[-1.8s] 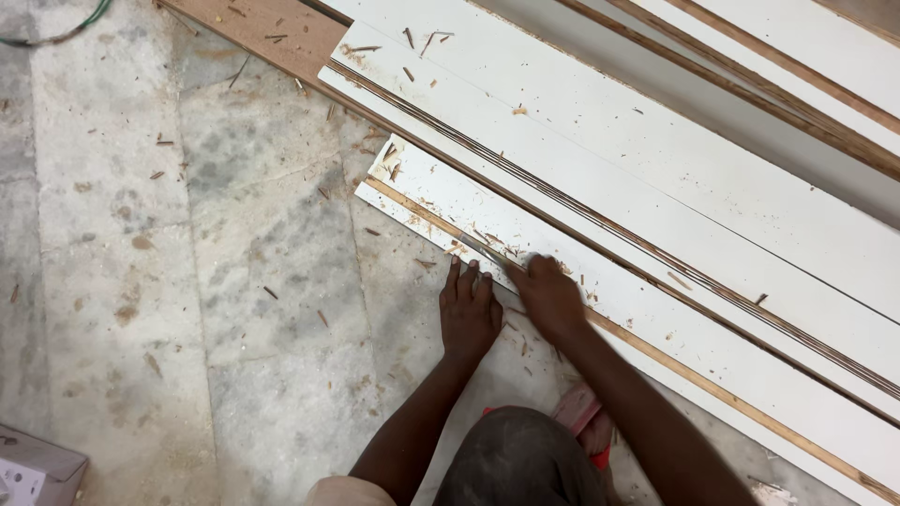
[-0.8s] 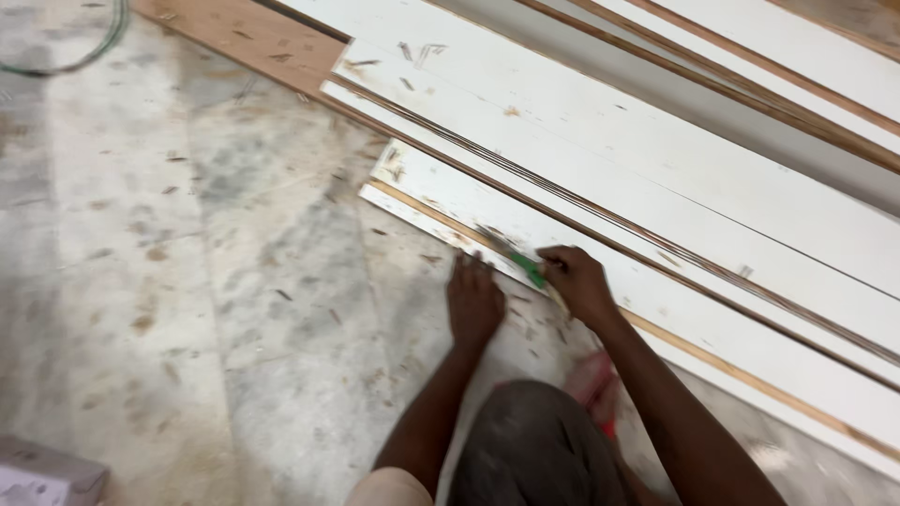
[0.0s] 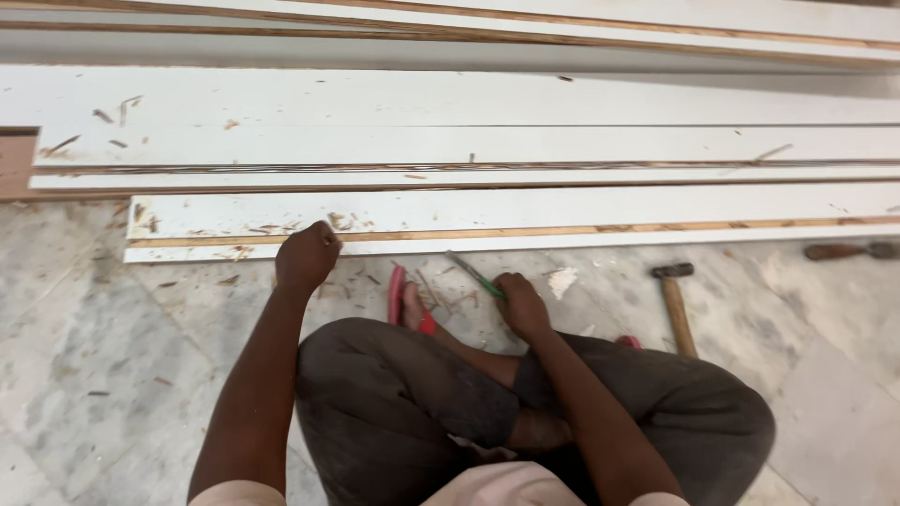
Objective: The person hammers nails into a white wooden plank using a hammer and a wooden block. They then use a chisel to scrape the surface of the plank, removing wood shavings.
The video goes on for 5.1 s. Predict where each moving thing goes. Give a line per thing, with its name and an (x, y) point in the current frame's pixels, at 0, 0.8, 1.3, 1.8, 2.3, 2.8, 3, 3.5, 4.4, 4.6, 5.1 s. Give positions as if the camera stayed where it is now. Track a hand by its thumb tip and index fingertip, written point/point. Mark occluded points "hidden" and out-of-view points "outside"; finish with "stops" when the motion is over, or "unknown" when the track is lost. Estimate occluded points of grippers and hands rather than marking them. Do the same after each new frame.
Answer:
green chisel with pale handle: (491, 287) (494, 289) (532, 260) (772, 234) (788, 238) (548, 233) (487, 243) (602, 249) (600, 202) stops
left hand: (338, 245)/(331, 245) (455, 250)/(443, 248) (503, 288)/(484, 288) (519, 279)/(513, 266) (588, 307)/(585, 299) (561, 278)/(553, 267) (513, 277)/(505, 278) (585, 273)/(578, 226) (601, 220)/(601, 181) (604, 220)/(605, 186) (601, 222)/(602, 194)
right hand: (498, 299)/(497, 286) (504, 300)/(507, 294) (544, 271)/(539, 266) (767, 241)/(768, 247) (789, 232)/(790, 243) (553, 238)/(555, 239) (498, 246)/(495, 245) (605, 232)/(600, 247) (605, 174)/(600, 192) (605, 176)/(606, 198) (603, 176)/(604, 200)

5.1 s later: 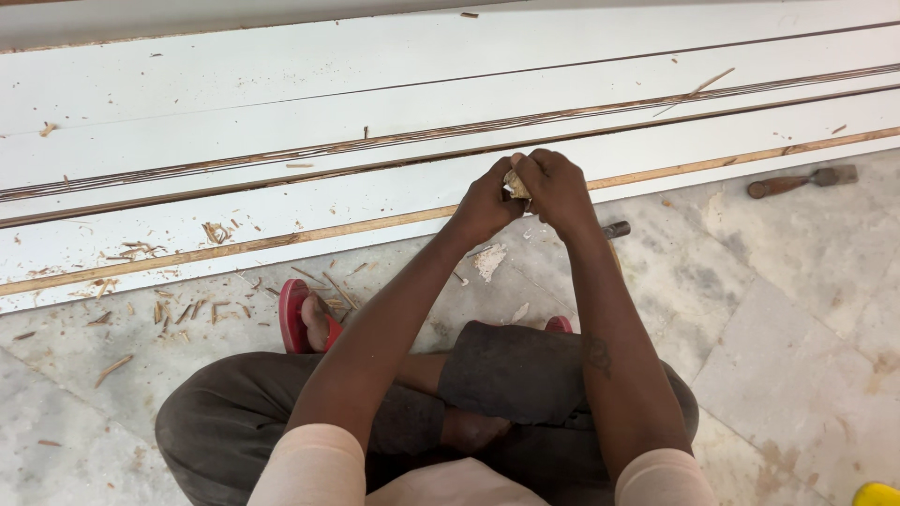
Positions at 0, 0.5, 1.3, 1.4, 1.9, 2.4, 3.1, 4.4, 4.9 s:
green chisel with pale handle: (516, 187) (406, 197) (222, 259) (271, 262) (337, 244) (332, 253) (176, 280) (348, 242) (415, 202)
left hand: (523, 205)/(524, 169) (421, 218)/(422, 203) (282, 279)/(276, 265) (309, 266)/(313, 251) (357, 274)/(361, 248) (339, 256)/(340, 253) (217, 290)/(203, 257) (362, 260)/(369, 253) (367, 285)/(365, 255)
right hand: (516, 156)/(521, 184) (403, 174)/(411, 186) (276, 260)/(280, 264) (319, 257)/(321, 257) (380, 262)/(377, 239) (368, 281)/(358, 252) (215, 291)/(207, 268) (385, 265)/(388, 243) (447, 216)/(452, 198)

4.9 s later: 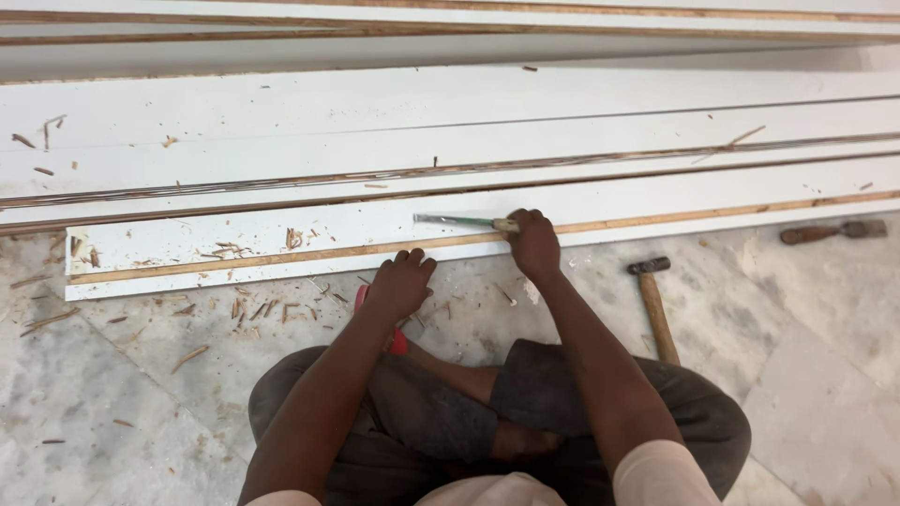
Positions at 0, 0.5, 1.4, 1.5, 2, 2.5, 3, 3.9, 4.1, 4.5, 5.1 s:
green chisel with pale handle: (475, 222) (496, 160) (509, 145) stops
ball-peen hammer with wooden handle: (655, 311) (655, 311) (655, 311) (655, 311) (671, 306) (658, 329) (676, 338) stops
small metal nail: hidden hidden hidden hidden hidden (535, 253) (546, 252) (694, 305) (693, 353) hidden hidden
left hand: (430, 295)/(429, 267) (432, 290)/(429, 265) (442, 316)/(453, 301) (407, 300)/(406, 295) (495, 293)/(487, 280) (530, 280)/(532, 273) (542, 277)/(544, 257) (708, 311)/(705, 304) (708, 340)/(703, 332) (679, 351)/(671, 336) (590, 316)/(604, 281)
right hand: (506, 234)/(511, 219) (524, 179)/(538, 162) (658, 308)/(664, 287) (670, 343)/(682, 320) (671, 375)/(680, 351) (676, 370)/(678, 361) (655, 301)/(655, 282) (719, 297)/(704, 296) (718, 335)/(704, 334) (718, 449)/(722, 465) (756, 282)/(810, 248)

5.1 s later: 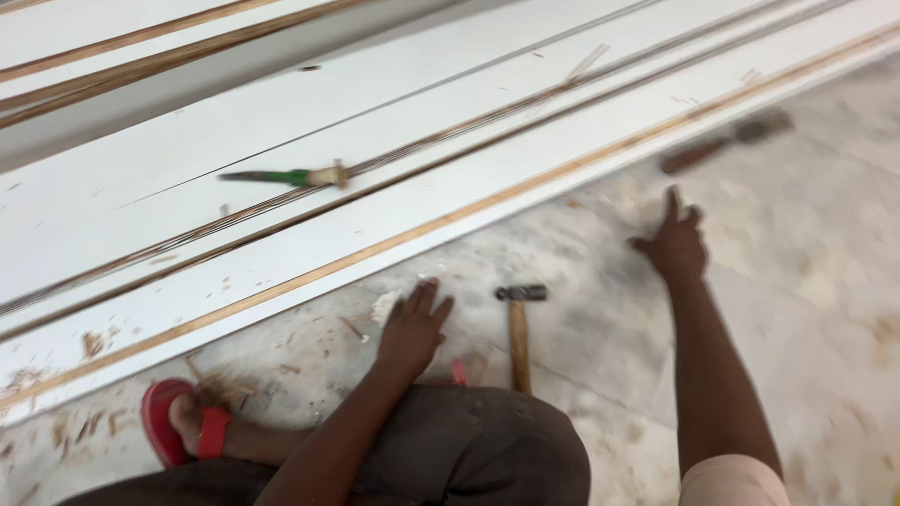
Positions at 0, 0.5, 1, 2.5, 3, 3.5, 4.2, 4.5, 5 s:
green chisel with pale handle: (291, 177) (291, 177) (294, 201) (679, 336) hidden hidden hidden hidden hidden
wide chisel with brown handle: (726, 142) (688, 183) (598, 354) hidden hidden hidden hidden hidden hidden
narrow white grooved plank: (380, 235) (380, 235) (380, 235) (380, 235) (380, 235) (380, 235) (360, 237) (368, 247) (372, 269)
left hand: (439, 341)/(447, 299) (433, 347)/(438, 307) (336, 213)/(338, 185) (508, 414)/(526, 382) (291, 449)/(291, 434) (62, 486)/(60, 475) (154, 349)/(151, 324) (171, 357)/(160, 301) (173, 391)/(148, 310)
right hand: (631, 246)/(677, 192) (636, 210)/(667, 193) (612, 383)/(644, 381) (610, 289)/(617, 294) unknown

